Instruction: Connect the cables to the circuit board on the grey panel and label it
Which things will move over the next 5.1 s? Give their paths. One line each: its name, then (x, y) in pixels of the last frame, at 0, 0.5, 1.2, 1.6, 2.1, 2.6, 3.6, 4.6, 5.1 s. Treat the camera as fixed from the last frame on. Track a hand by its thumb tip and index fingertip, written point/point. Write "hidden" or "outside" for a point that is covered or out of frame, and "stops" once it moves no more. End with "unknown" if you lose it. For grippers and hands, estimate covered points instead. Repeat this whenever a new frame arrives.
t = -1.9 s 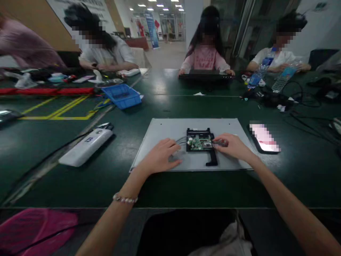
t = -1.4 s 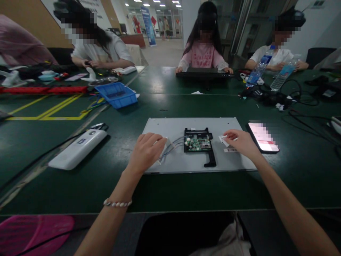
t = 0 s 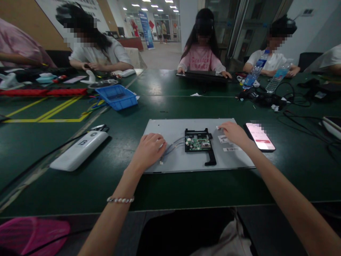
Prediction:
short white tape strip: (223, 137) (223, 137) (223, 137) (223, 137) (223, 137) (223, 137) (224, 135) (219, 138) (215, 142)
left hand: (166, 144)/(166, 146) (167, 143)/(168, 143) (193, 130)/(194, 120) (198, 144)/(196, 124) (200, 149)/(197, 126) unknown
right hand: (225, 129)/(218, 128) (231, 141)/(227, 137) (232, 133)/(228, 132) (228, 132)/(224, 129) (221, 131)/(219, 130) (222, 126)/(220, 126) (233, 138)/(226, 135) (221, 138)/(218, 136) (216, 143)/(215, 142)

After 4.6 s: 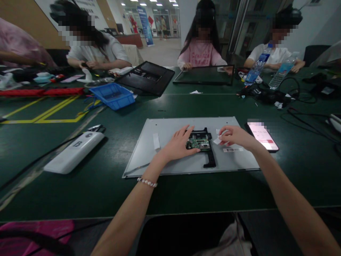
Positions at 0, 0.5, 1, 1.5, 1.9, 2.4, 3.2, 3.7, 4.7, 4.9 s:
short white tape strip: (217, 140) (213, 144) (213, 145) (213, 146) (213, 146) (213, 146) (213, 146) (213, 146) (225, 135) (224, 134)
left hand: (198, 150)/(195, 127) (208, 151)/(215, 144) (209, 153)/(214, 149) (210, 153)/(214, 148) (206, 149)/(207, 136) (203, 149)/(201, 141) (203, 147)/(201, 140) (203, 146)/(202, 138) (196, 139)/(196, 133) (195, 138)/(195, 131)
right hand: (221, 139)/(217, 136) (215, 144)/(214, 142) (215, 142)/(215, 142) (220, 135)/(217, 132) (220, 128)/(217, 127) (199, 130)/(199, 132) (202, 129)/(201, 131) (223, 134)/(219, 132) (233, 134)/(233, 134) (226, 135)/(224, 129)

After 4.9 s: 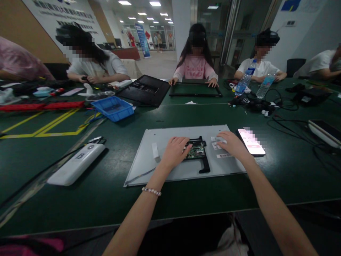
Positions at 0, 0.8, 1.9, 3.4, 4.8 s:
left hand: (191, 146)/(191, 140) (191, 146)/(191, 140) (156, 147)/(159, 144) (157, 145)/(160, 141) (160, 142)/(162, 137)

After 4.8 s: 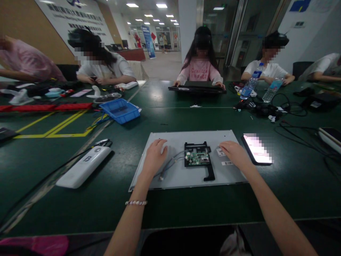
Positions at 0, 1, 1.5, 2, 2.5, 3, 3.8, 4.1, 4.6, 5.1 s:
short white tape strip: (222, 149) (222, 149) (222, 149) (222, 149) (222, 149) (222, 149) (222, 149) (222, 149) (222, 150) (214, 158)
left hand: (166, 147)/(168, 142) (161, 164)/(168, 160) unknown
right hand: (223, 148)/(219, 148) (226, 150)/(222, 147) (227, 148)/(222, 146) (224, 150)/(220, 146) (223, 145)/(219, 144) (199, 142)/(197, 144) (203, 142)/(198, 141) (230, 148)/(226, 142) (229, 150)/(227, 149) (216, 157)/(211, 152)

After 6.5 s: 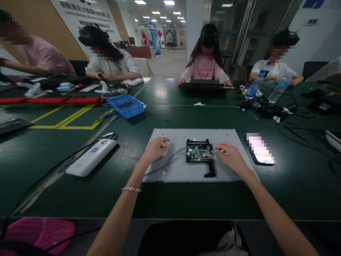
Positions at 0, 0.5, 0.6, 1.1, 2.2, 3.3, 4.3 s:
long white tape strip: (166, 148) (170, 156) (173, 160) (174, 162) (176, 164) hidden (161, 149)
short white tape strip: (215, 156) (215, 156) (215, 156) (215, 156) (215, 156) (214, 151) (225, 148)
left hand: (166, 147)/(170, 142) (168, 147)/(169, 147) (171, 150)/(172, 151) (172, 162)/(175, 156) (179, 169)/(178, 158) (184, 146)/(186, 143) (194, 138)/(193, 140)
right hand: (219, 151)/(214, 151) (214, 150)/(208, 146) (205, 156)/(198, 149) (175, 192)/(171, 172) (218, 161)/(214, 155) (222, 156)/(216, 154) (232, 154)/(226, 151)

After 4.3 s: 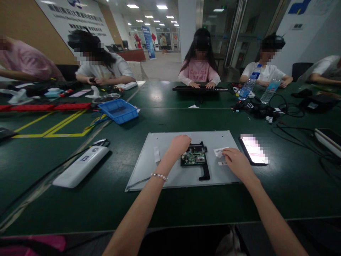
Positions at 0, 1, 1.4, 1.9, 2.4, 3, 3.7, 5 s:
short white tape strip: (220, 151) (217, 152) (217, 152) (215, 152) (214, 152) (214, 152) (214, 152) (204, 157)
small white tape piece: hidden (208, 142) (208, 142) (208, 142) (208, 141) (185, 143) hidden hidden
left hand: (190, 142)/(188, 144) (195, 147)/(192, 135) (189, 167)/(187, 141) (185, 168)/(185, 142) (184, 168)/(185, 142) (185, 169)/(184, 142) (186, 170)/(185, 142) (203, 166)/(209, 160)
right hand: (228, 156)/(221, 153) (224, 155)/(219, 151) (215, 156)/(211, 147) (204, 161)/(200, 141) (210, 144)/(208, 144) (189, 144)/(188, 145) (213, 145)/(208, 141) (210, 158)/(209, 157)

